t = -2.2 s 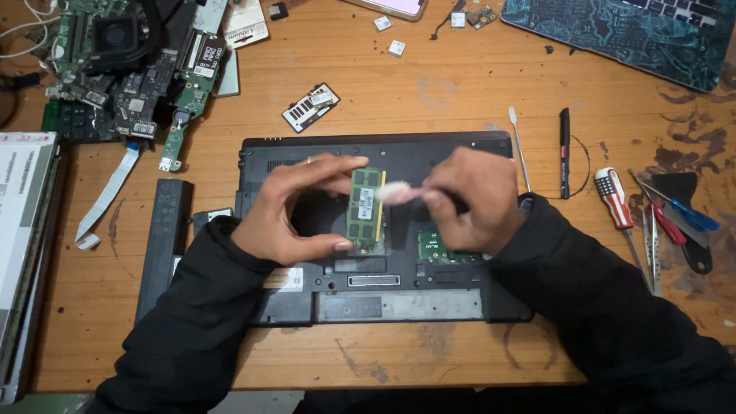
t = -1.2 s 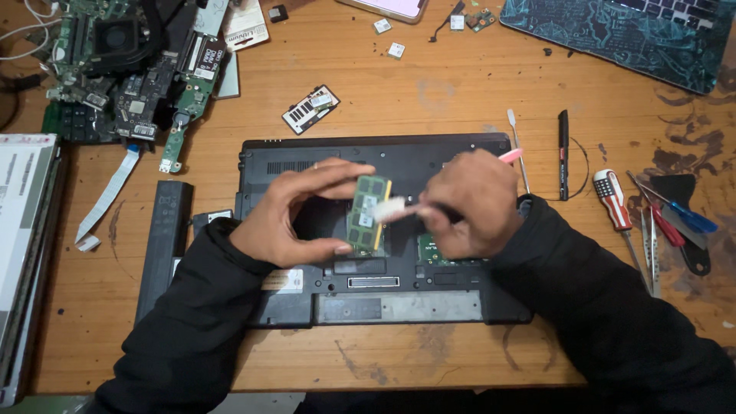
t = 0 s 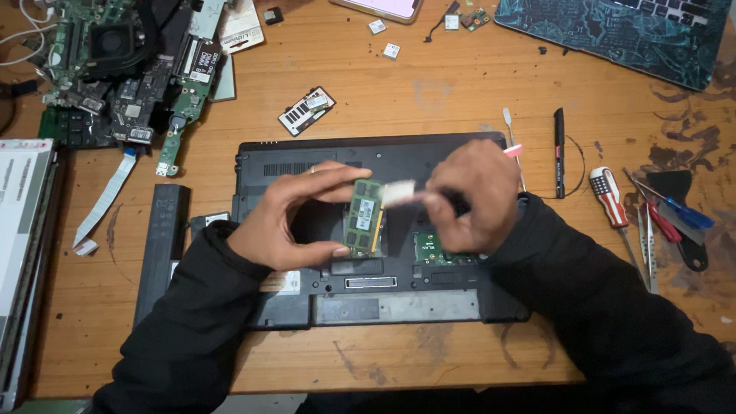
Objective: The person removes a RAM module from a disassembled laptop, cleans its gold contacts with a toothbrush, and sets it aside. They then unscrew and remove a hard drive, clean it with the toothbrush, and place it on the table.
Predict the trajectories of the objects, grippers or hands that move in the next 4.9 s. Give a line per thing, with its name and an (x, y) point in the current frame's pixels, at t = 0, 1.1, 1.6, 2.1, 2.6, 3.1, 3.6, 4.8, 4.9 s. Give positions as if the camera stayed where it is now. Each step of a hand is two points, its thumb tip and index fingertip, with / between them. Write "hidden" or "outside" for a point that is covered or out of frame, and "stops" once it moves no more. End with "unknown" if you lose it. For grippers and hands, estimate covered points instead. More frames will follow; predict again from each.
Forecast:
pink and white toothbrush: (449, 179) (446, 189) (449, 184) (449, 176) (449, 172) (437, 203) (440, 196) (450, 173) (449, 182)
right hand: (424, 186)/(433, 186) (417, 212)/(429, 206) (426, 198)/(436, 196) (433, 186)/(440, 182) (433, 175)/(442, 172) (412, 237)/(424, 226) (415, 222)/(428, 217) (431, 179)/(442, 177) (426, 197)/(435, 194)

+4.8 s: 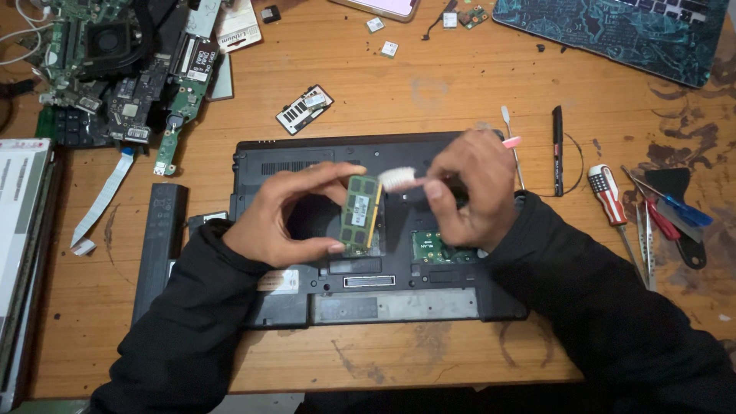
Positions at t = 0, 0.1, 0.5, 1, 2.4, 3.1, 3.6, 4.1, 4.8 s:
pink and white toothbrush: (447, 170) (446, 180) (438, 197) (440, 194) (440, 177) (436, 196) (440, 179) (445, 180) (442, 190)
right hand: (429, 177)/(440, 174) (424, 194)/(432, 192) (410, 229)/(423, 218) (412, 219)/(423, 214) (417, 194)/(425, 188) (409, 224)/(419, 215) (418, 197)/(427, 193) (425, 198)/(434, 195) (417, 213)/(426, 207)

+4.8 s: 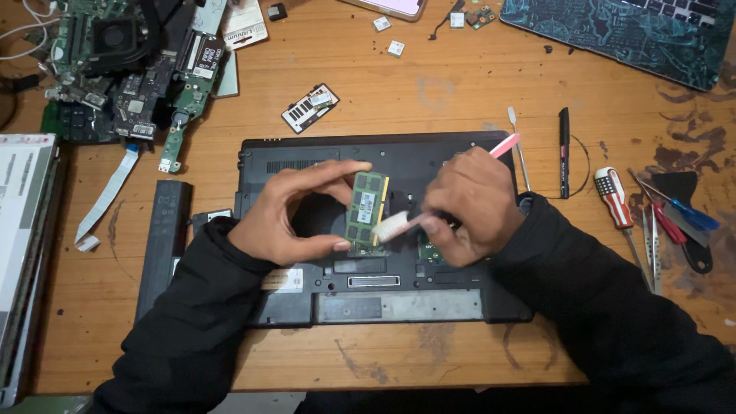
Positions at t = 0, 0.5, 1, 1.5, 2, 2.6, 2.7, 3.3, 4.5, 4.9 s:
green RAM module: (367, 209) (367, 209) (365, 209) (373, 196) (385, 195) (381, 189) (381, 189) (379, 192) stops
pink and white toothbrush: (447, 190) (451, 150) (553, 181) (550, 198) stops
left hand: (345, 249)/(366, 164) (344, 247)/(365, 164) (341, 250)/(363, 165) (366, 237)/(358, 157) (359, 220)/(343, 186) (357, 208)/(354, 175) (357, 209)/(354, 174) (355, 211)/(352, 179) stops
right hand: (422, 212)/(432, 206) (432, 159)/(440, 156) (531, 157)/(559, 147) (383, 232)/(372, 183) (417, 194)/(405, 177) (400, 213)/(396, 172) stops

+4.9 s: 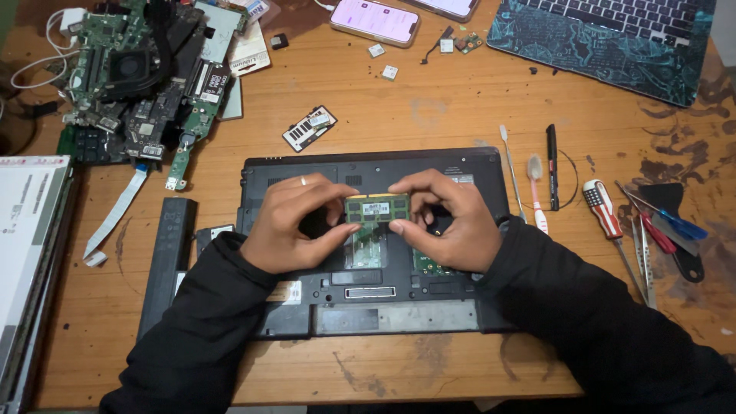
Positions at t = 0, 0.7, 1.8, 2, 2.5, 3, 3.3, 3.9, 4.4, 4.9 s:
green RAM module: (377, 209) (379, 214) (378, 227) (379, 226) (377, 207) (375, 210) (373, 212) (368, 210) (374, 202) (374, 203)
left hand: (356, 228)/(354, 196) (358, 233)/(359, 199) (361, 245)/(364, 207) (358, 246)/(372, 205) (352, 223)/(355, 192) (354, 230)/(350, 200) (352, 230)/(351, 198) (341, 217)/(340, 204) (342, 215)/(340, 195) (355, 225)/(347, 191)
right hand: (397, 228)/(395, 191) (396, 236)/(394, 196) (377, 251)/(374, 214) (374, 248)/(381, 216) (382, 229)/(389, 193) (382, 232)/(387, 196) (380, 232)/(388, 204) (392, 218)/(382, 201) (399, 216)/(386, 190) (403, 217)/(385, 185)

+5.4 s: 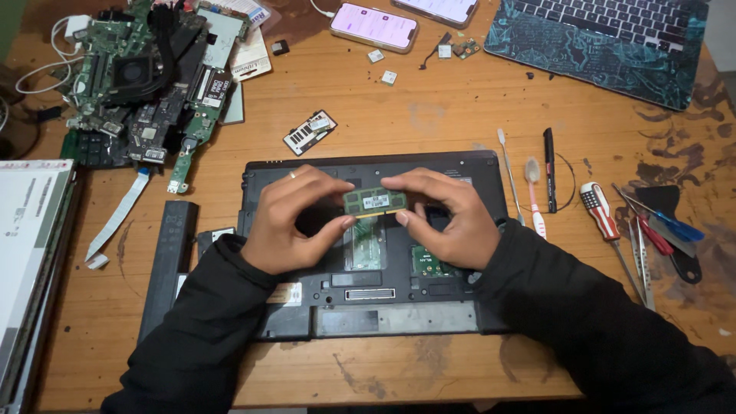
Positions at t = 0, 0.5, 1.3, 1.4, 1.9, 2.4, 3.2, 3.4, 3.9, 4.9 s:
green RAM module: (375, 202) (379, 212) (370, 209) (371, 210) (371, 209) (371, 210) (368, 229) (372, 228) (373, 214) (367, 204)
left hand: (351, 221)/(347, 190) (352, 228)/(353, 208) (353, 220)/(351, 186) (353, 223)/(351, 177) (358, 230)/(346, 198) (358, 230)/(345, 200) (369, 254)/(359, 207) (366, 248)/(358, 211) (355, 231)/(340, 206) (338, 208)/(334, 197)
right hand: (404, 216)/(384, 184) (402, 213)/(389, 173) (416, 220)/(387, 220) (425, 220)/(391, 222) (405, 212)/(389, 185) (397, 229)/(389, 193) (386, 244)/(372, 208) (382, 247)/(362, 202) (381, 232)/(385, 198) (395, 216)/(393, 202)

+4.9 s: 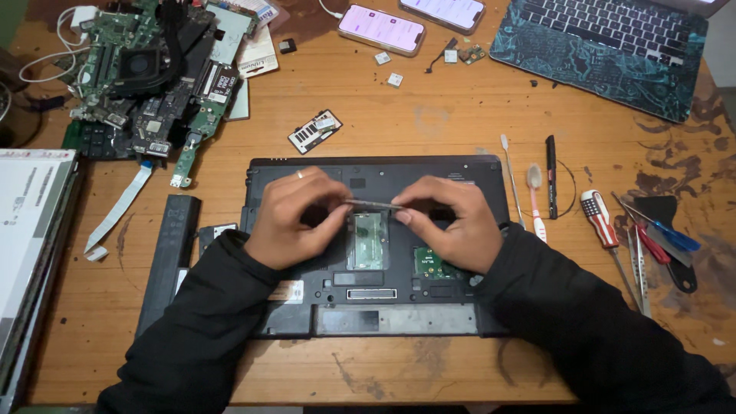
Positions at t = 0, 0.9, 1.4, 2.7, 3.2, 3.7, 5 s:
green RAM module: (374, 205) (444, 126) hidden (421, 135) (421, 135) (421, 135) hidden
screwdriver with stars-and-stripes handle: (607, 237) (607, 237) (607, 237) (607, 237) (607, 237) (632, 228) (348, 97)
left hand: (345, 206)/(343, 196) (289, 152)/(276, 132) (292, 152)/(284, 139) (282, 147)/(276, 147) (285, 149)/(280, 147) (281, 150)/(276, 146) (351, 164)/(355, 152)
right hand: (402, 217)/(400, 204) (444, 156)/(438, 145) (451, 159)/(437, 123) (554, 168)/(567, 161) (664, 183)/(686, 187) (624, 239)/(645, 239) (352, 117)/(361, 112)

